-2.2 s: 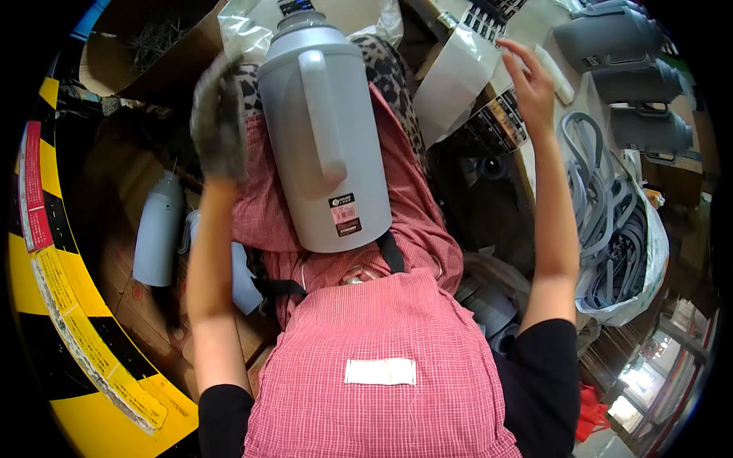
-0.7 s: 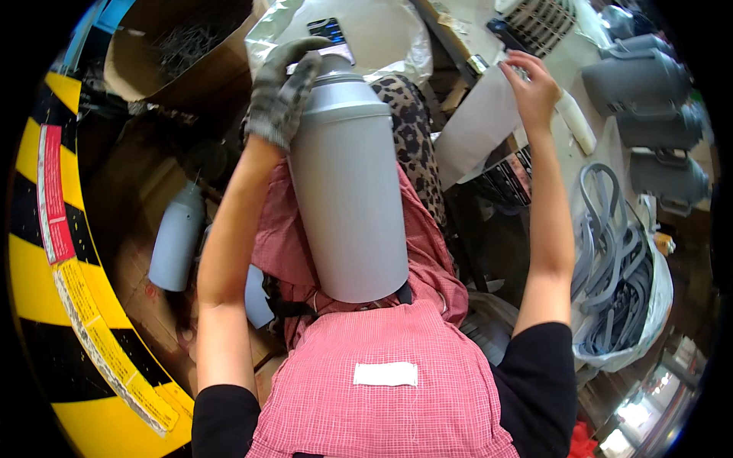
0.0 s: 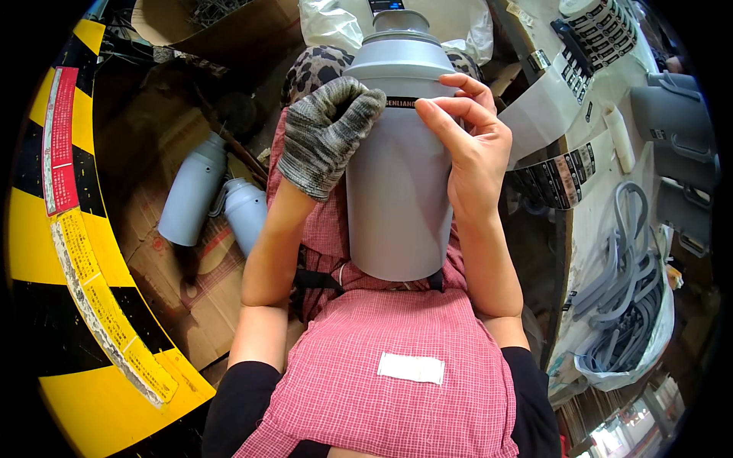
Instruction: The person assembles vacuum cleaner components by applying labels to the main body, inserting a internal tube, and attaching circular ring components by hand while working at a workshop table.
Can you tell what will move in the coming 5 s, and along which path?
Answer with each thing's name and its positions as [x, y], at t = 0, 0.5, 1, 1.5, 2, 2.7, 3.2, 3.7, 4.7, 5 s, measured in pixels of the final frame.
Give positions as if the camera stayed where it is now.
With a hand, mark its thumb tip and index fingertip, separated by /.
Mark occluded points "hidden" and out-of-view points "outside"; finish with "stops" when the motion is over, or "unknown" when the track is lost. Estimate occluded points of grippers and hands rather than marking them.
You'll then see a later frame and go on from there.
grey thermos shell: [400, 160] [401, 159] [401, 161] [377, 162] [333, 112] [415, 139] [414, 97] [304, 81] [393, 203] [404, 196]
narrow black brand sticker: [397, 102] [395, 96] [391, 93] [325, 94] hidden hidden hidden [218, 190] [246, 256] hidden
round grey base cap: hidden hidden hidden hidden hidden [503, 367] [540, 346] [472, 266] [548, 256] [545, 251]
left hand: [376, 94]/[377, 101] [374, 91]/[368, 92] [345, 77]/[330, 57] [370, 31]/[400, 12] outside [338, 77]/[341, 28] [328, 79]/[328, 40] [232, 137]/[214, 114] [216, 183]/[213, 183] [202, 161]/[187, 140]
right hand: [419, 107]/[425, 103] [415, 97]/[425, 96] [422, 84]/[453, 38] [495, 317]/[496, 314] [504, 344]/[514, 345] [509, 358]/[520, 362] [563, 359]/[571, 349] [448, 307]/[462, 281] [605, 294]/[606, 194] [626, 237]/[622, 172]

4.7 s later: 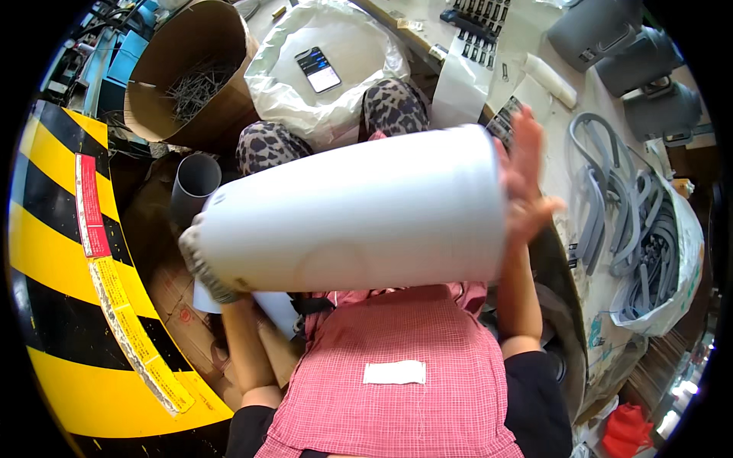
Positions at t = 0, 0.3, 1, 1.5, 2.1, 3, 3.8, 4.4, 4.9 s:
grey thermos shell: [349, 215] [366, 200] [277, 206] [352, 243] [298, 270] [311, 251] [596, 10] [587, 10] [572, 6]
grey thermos shell: [277, 311] [277, 311] [277, 311] [277, 311] [277, 311] [277, 311] [277, 311] [277, 311] [257, 280]
round grey base cap: [495, 204] [493, 202] [383, 183] hidden hidden hidden [524, 32] [549, 39] hidden
grey U-shaped carry handle: hidden hidden [619, 96] [348, 24] [303, 100] [291, 20] outside outside hidden
left hand: [211, 228]/[209, 229] [199, 215]/[187, 203] [158, 266]/[151, 224] [350, 313]/[270, 261] [267, 244]/[271, 195] [277, 233]/[261, 181] [235, 230]/[229, 220] [237, 242]/[238, 236] [238, 236]/[235, 237]
right hand: [572, 209]/[526, 122] [563, 145]/[533, 95] [641, 137]/[647, 116] [432, 117]/[452, 52] [414, 142]/[413, 91] [516, 138]/[439, 55] [630, 60]/[627, 53] [546, 27]/[547, 11] [530, 41]/[521, 23]

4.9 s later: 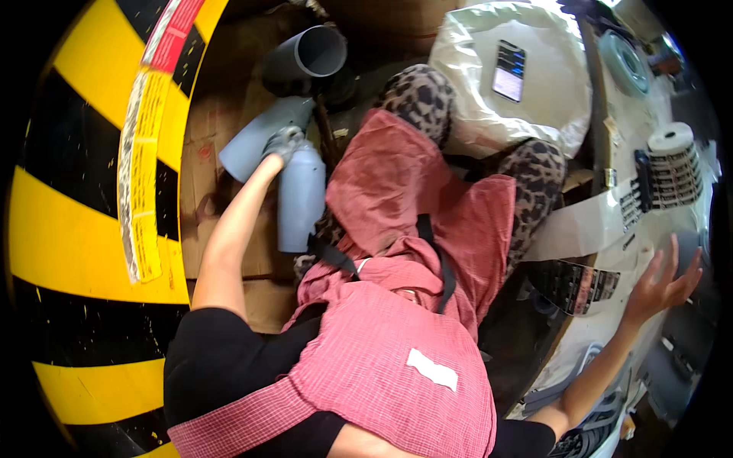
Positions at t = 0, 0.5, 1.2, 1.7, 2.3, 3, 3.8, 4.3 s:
grey thermos shell: [300, 197] [309, 220] [253, 180] [289, 160] outside [451, 212] [446, 256] [469, 247]
thin grey plastic sprue: hidden [305, 151] [217, 243] [282, 276] hidden hidden hidden hidden
translucent white sealing ring: hidden hidden hidden hidden hidden [497, 99] [472, 238] [489, 224]
left hand: [308, 131]/[305, 127] [272, 171]/[269, 172] [200, 165]/[229, 120] [316, 185]/[317, 155] outside [430, 288]/[474, 179] [435, 267]/[430, 238] [465, 278]/[473, 197]
right hand: [665, 252]/[675, 238] [508, 249]/[497, 233] [277, 230]/[218, 215] [301, 236]/[315, 208] [546, 85]/[543, 68] [499, 103]/[502, 107] [482, 261]/[468, 221] [475, 280]/[480, 264]

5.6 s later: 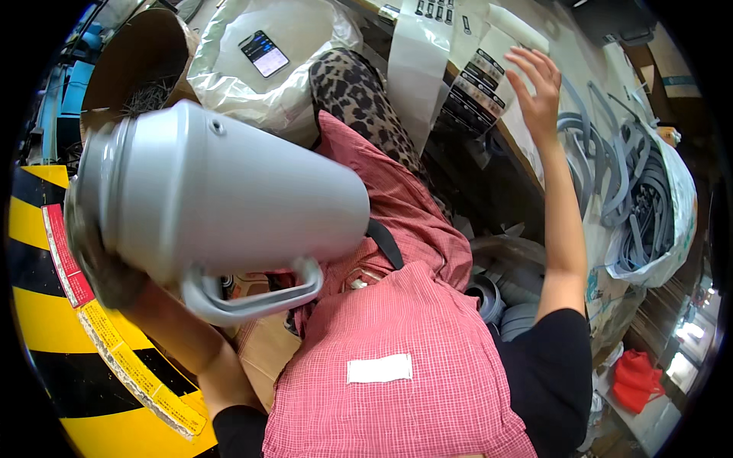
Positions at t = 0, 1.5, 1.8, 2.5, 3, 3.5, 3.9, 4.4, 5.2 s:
grey thermos shell: [229, 195] [319, 185] [327, 182] [307, 179] [282, 188] [295, 186] [289, 167] [292, 168] [297, 172]
black and pink barcode sticker: hidden [343, 248] [347, 242] [343, 244] [363, 225] hidden hidden hidden hidden
narrow black brand sticker: hidden hidden hidden hidden [431, 7] [427, 9] [319, 134] [276, 126] [277, 128]
left hand: [152, 194]/[135, 164] [346, 249]/[314, 224] [340, 241]/[352, 232] [242, 202]/[252, 180] [201, 112]/[211, 107] [234, 84]/[231, 76] [228, 101]/[236, 92] [266, 129]/[264, 134] [268, 133]/[260, 141]
right hand: [500, 69]/[503, 55] [357, 227]/[353, 205] [354, 228]/[351, 204] [424, 92]/[420, 81] [425, 4]/outside [422, 11]/[425, 8] [339, 118]/[337, 113] [293, 120]/[300, 117] [307, 111]/[317, 96]

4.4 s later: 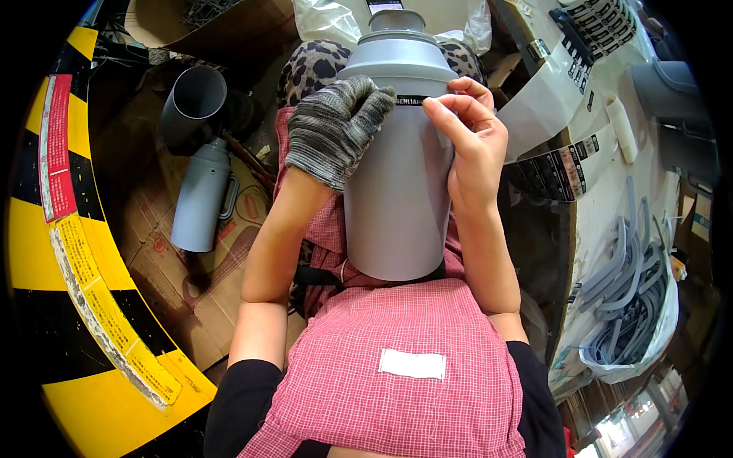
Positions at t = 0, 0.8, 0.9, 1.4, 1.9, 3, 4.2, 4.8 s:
grey thermos shell: [397, 155] [390, 156] [392, 151] [386, 156] [372, 174] [516, 209] [449, 299] [426, 293]
narrow black brand sticker: [407, 101] [391, 96] [393, 97] [361, 78] [287, 119] hidden hidden hidden
round grey base cap: hidden hidden hidden hidden [457, 320] [607, 244] hidden hidden
grey U-shaped carry handle: hidden hidden hidden hidden hidden hidden [646, 187] [529, 63]
left hand: [387, 94]/[376, 95] [368, 92]/[350, 94] [347, 92]/[330, 90] [339, 11]/outside outside [287, 159]/[289, 115] [429, 367]/[396, 373] [414, 342]/[340, 328]
right hand: [429, 106]/[432, 105] [439, 102]/[449, 89] [442, 95]/[459, 72] [515, 205]/[516, 187] [476, 325]/[485, 322] [575, 271]/[578, 249] [666, 203]/[677, 163] [592, 211]/[597, 141]

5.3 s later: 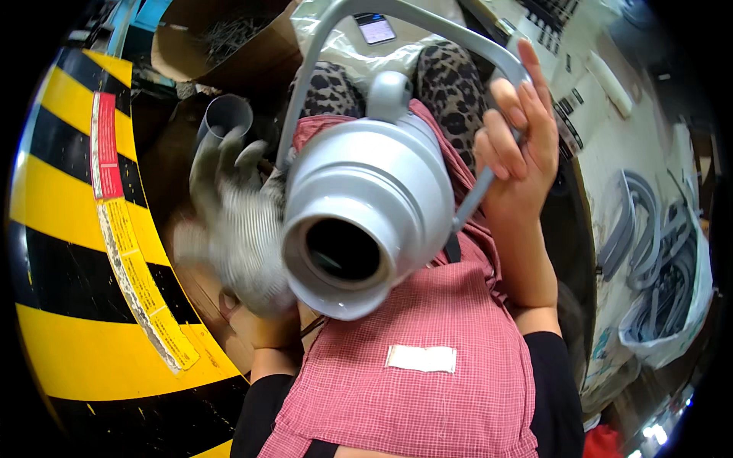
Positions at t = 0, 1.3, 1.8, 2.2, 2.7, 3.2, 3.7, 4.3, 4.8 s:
grey thermos shell: [366, 200] [109, 254] hidden hidden [670, 91] stops
grey thermos shell: [232, 223] [232, 223] [232, 223] [232, 223] [230, 213] [230, 247] [240, 225] [246, 246] [220, 207]
round grey base cap: hidden hidden [577, 69] [687, 148] hidden hidden hidden hidden hidden
grey U-shaped carry handle: [424, 17] outside [661, 51] hidden hidden hidden hidden hidden hidden
thin grey plastic sprue: hidden hidden hidden hidden hidden hidden [245, 255] [292, 287] [297, 280]
left hand: [245, 198]/[248, 128] [223, 109]/[258, 78] [268, 156]/[263, 143] [269, 170]/[270, 166] [273, 189]/[271, 164] [260, 193]/[260, 190] [263, 261]/[249, 259] [283, 251]/[261, 204] [271, 208]/[251, 165]
right hand: [546, 91]/[525, 39] [435, 52]/[407, 31] [689, 147]/[686, 131] [696, 140]/[697, 145] [602, 65]/[598, 52] [471, 116]/[446, 110] [266, 248]/[220, 232] [297, 255]/[270, 258] [296, 234]/[288, 216]

